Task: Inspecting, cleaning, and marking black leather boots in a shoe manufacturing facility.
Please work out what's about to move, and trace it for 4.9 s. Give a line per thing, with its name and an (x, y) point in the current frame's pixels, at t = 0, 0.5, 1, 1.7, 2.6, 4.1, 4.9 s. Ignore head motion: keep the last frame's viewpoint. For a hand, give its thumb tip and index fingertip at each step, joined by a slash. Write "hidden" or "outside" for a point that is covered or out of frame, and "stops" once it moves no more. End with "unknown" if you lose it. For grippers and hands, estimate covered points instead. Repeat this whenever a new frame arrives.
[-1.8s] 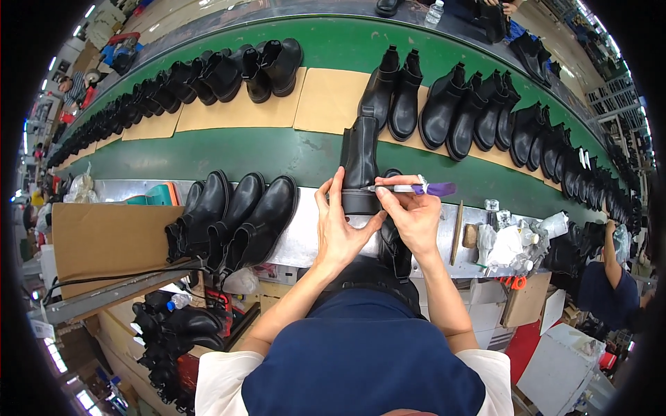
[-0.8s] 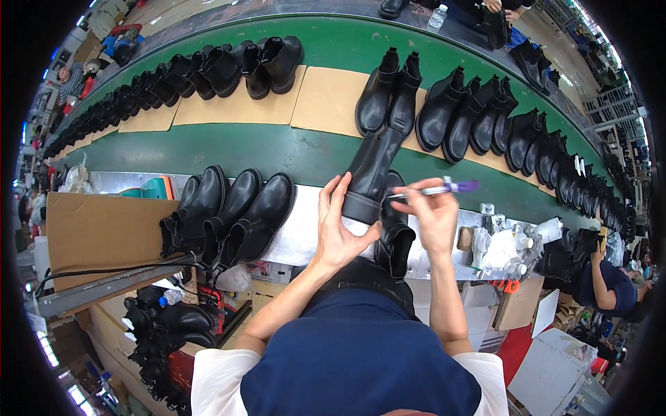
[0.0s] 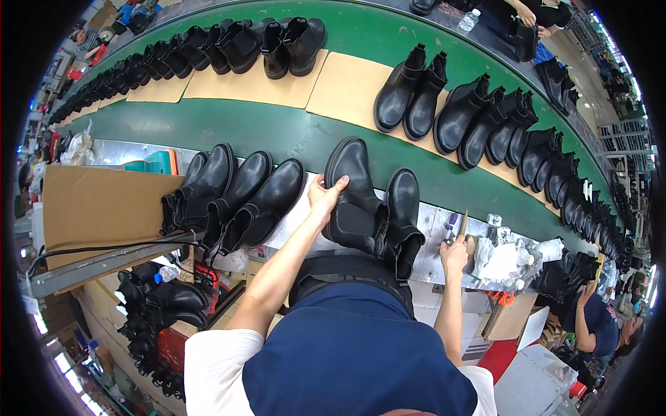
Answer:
black leather ankle boot: (352, 196) (344, 200) (325, 194) (330, 200) (352, 178) (341, 47) (341, 47)
black leather ankle boot: (403, 222) (411, 222) (423, 225) (455, 237) (387, 202) (367, 52) (367, 52)
black leather ankle boot: (425, 99) (425, 99) (425, 99) (425, 99) (425, 99) (397, 186) (383, 217)
black leather ankle boot: (399, 89) (399, 89) (399, 89) (399, 89) (399, 89) (430, 149) (407, 194)
left hand: (350, 178)/(334, 180) (342, 176)/(322, 170) (354, 172)/(340, 149) (340, 145)/(361, 150) (356, 205)/(349, 202) (396, 171)/(402, 171) (332, 172)/(357, 194)
right hand: (447, 245)/(461, 241) (416, 197)/(433, 197) (416, 196)/(429, 189) (460, 180)/(437, 172) (413, 193)/(395, 224) (435, 205)/(417, 211) (412, 210)/(397, 209)

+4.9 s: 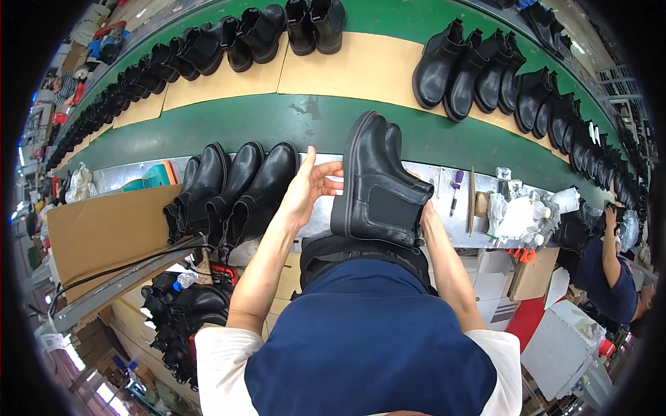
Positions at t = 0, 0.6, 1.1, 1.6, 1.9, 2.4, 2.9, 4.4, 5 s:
black leather ankle boot: (377, 185) (346, 112) (325, 160) (345, 153) (357, 160) (350, 103) (337, 186) (318, 184) (301, 197)
black leather ankle boot: (398, 156) (362, 149) (417, 156) (409, 151) (416, 155) (392, 97) (386, 182) (417, 192) (419, 171)
left hand: (309, 150)/(343, 166) (333, 151)/(363, 150) (329, 147)/(358, 147) (323, 146)/(331, 139) (328, 162)/(330, 132) (325, 127)/(347, 134) (319, 175)/(320, 180) (305, 160)/(331, 139) (292, 158)/(296, 135)
right hand: (408, 172)/(392, 174) (426, 141)/(411, 128) (431, 149)/(409, 139) (434, 150)/(433, 137) (431, 146)/(428, 135) (423, 123)/(412, 127) (409, 182)/(403, 182) (420, 171)/(417, 157) (353, 207)/(361, 167)

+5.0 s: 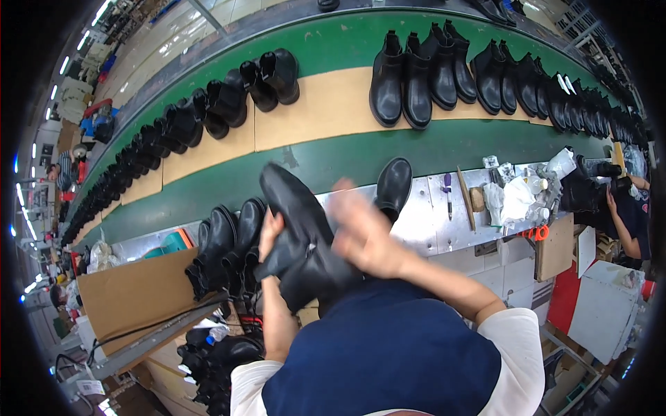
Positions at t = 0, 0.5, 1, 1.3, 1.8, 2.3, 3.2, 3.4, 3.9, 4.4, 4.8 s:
black leather ankle boot: (302, 239) (321, 236) (321, 236) (321, 236) (320, 212) (342, 179) (338, 201) stops
black leather ankle boot: (392, 189) (409, 211) (392, 244) (389, 228) (383, 202) (380, 169) (383, 172) (379, 186) (373, 207) stops
thin wooden stick tool: (466, 199) (466, 199) (466, 199) (466, 199) (466, 199) (466, 199) (466, 199) (466, 199) (462, 172) (415, 224) (417, 224)
left hand: (283, 207)/(285, 185) (339, 189)/(321, 162) (396, 179)/(390, 137) (339, 162)/(329, 142) (303, 222)/(307, 219) (322, 188)/(343, 181) (314, 208)/(317, 202) (329, 197)/(310, 181) (357, 178)/(365, 179) (364, 184)/(370, 186) (365, 184)/(373, 186)
right hand: (341, 237)/(341, 200) (421, 198)/(416, 178) (405, 235)/(377, 197) (398, 222)/(384, 199) (396, 184)/(406, 190) (393, 170)/(378, 170) (399, 176)/(386, 177) (394, 193)/(383, 195) (457, 180)/(460, 175) (377, 226)/(390, 228) (376, 226)/(390, 229)

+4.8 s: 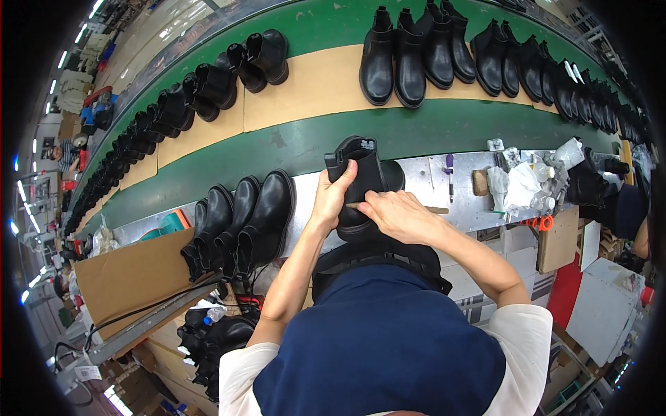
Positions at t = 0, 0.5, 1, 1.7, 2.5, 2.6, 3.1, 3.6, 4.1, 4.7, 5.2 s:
black leather ankle boot: (271, 57) (271, 57) (271, 57) (271, 57) (271, 57) (271, 57) (261, 55) (258, 55) (252, 65) stops
black leather ankle boot: (329, 181) (329, 181) (340, 174) (296, 46) (282, 57) stops
black leather ankle boot: (360, 187) (380, 183) (374, 182) (324, 46) (307, 38) stops
thin wooden stick tool: (404, 208) (471, 190) (463, 179) stops
tan cardboard sheet: (309, 85) (309, 85) (309, 85) (309, 85) (323, 98) (307, 98) (290, 103) (309, 80) (304, 76) stops
tan cardboard sheet: (447, 92) (447, 92) (447, 92) (447, 92) (447, 92) (447, 92) (447, 92) (447, 92) (442, 93) (428, 95) (439, 85)
left hand: (353, 163)/(363, 165) (370, 243)/(365, 216) (353, 201)/(342, 200) (306, 52)/(290, 44) (286, 71)/(278, 63) (295, 66)/(284, 56) (284, 75)/(273, 71) (276, 73)/(266, 70) (308, 78)/(305, 49) (351, 138)/(326, 94) unknown
right hand: (364, 208)/(380, 211) (463, 180)/(467, 174) (453, 191)/(453, 176) (407, 110)/(411, 86) (321, 131)/(316, 134) (328, 121)/(329, 121) (322, 113)/(320, 116) (319, 98)/(318, 102) (464, 102)/(469, 106) (460, 100)/(463, 104) (457, 85)/(461, 89)

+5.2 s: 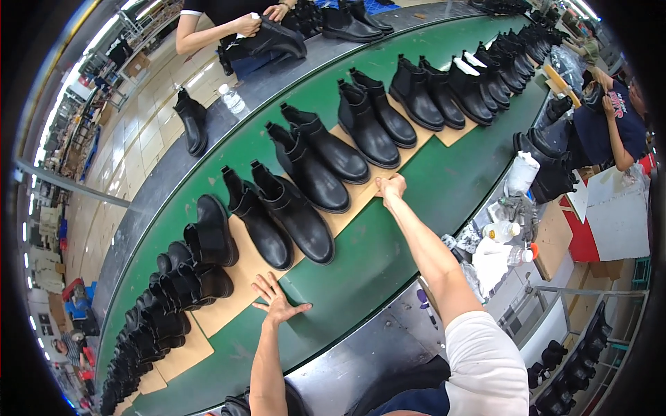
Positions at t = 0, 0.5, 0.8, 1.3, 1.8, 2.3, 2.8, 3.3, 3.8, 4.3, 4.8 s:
black leather ankle boot: (295, 213) (295, 213) (295, 213) (280, 225) (308, 376) (328, 367) (303, 373) (298, 403) (301, 406) (315, 394) (321, 386)
black leather ankle boot: (257, 219) (257, 219) (257, 219) (252, 243) (345, 352) (358, 345) (344, 351) (345, 347) (361, 348) (354, 340) (350, 321)
tan cardboard sheet: (351, 200) (338, 195) stops
right hand: (367, 185)/(373, 184) (361, 187)/(367, 188) (366, 187)/(371, 190) (368, 227)/(373, 230) (362, 330)/(351, 320) (362, 337)/(363, 329) (372, 336)/(358, 338) (358, 339)/(346, 339) (360, 330)/(345, 339) (355, 337)/(363, 302) (368, 323)/(362, 319)

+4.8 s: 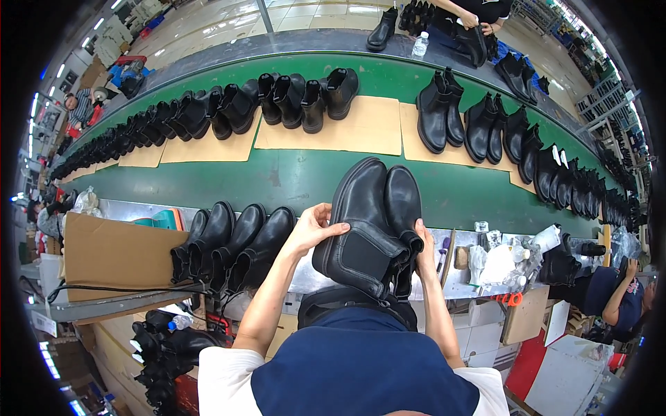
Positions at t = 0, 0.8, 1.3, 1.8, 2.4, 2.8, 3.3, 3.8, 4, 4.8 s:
black leather ankle boot: (361, 227) (360, 226) (349, 179) (326, 244) (319, 246) (336, 242) (334, 242) (342, 186) (348, 188) (367, 269)
black leather ankle boot: (404, 216) (402, 216) (386, 176) (379, 245) (406, 252) (407, 250) (379, 241) (401, 179) (402, 186) (363, 227)
left hand: (348, 227)/(341, 215) (344, 215)/(343, 215) (329, 188)/(338, 197) (310, 238)/(308, 237) (327, 226)/(324, 209) (328, 219)/(342, 212) (314, 249)/(327, 246) (333, 195)/(337, 203) (338, 196)/(342, 204) (362, 213)/(363, 211)
right hand: (421, 222)/(408, 225) (419, 220)/(406, 227) (408, 185)/(395, 195) (399, 245)/(396, 246) (410, 234)/(408, 213) (422, 246)/(410, 223) (392, 240)/(377, 239) (419, 184)/(407, 190) (421, 190)/(408, 194) (421, 238)/(420, 244)

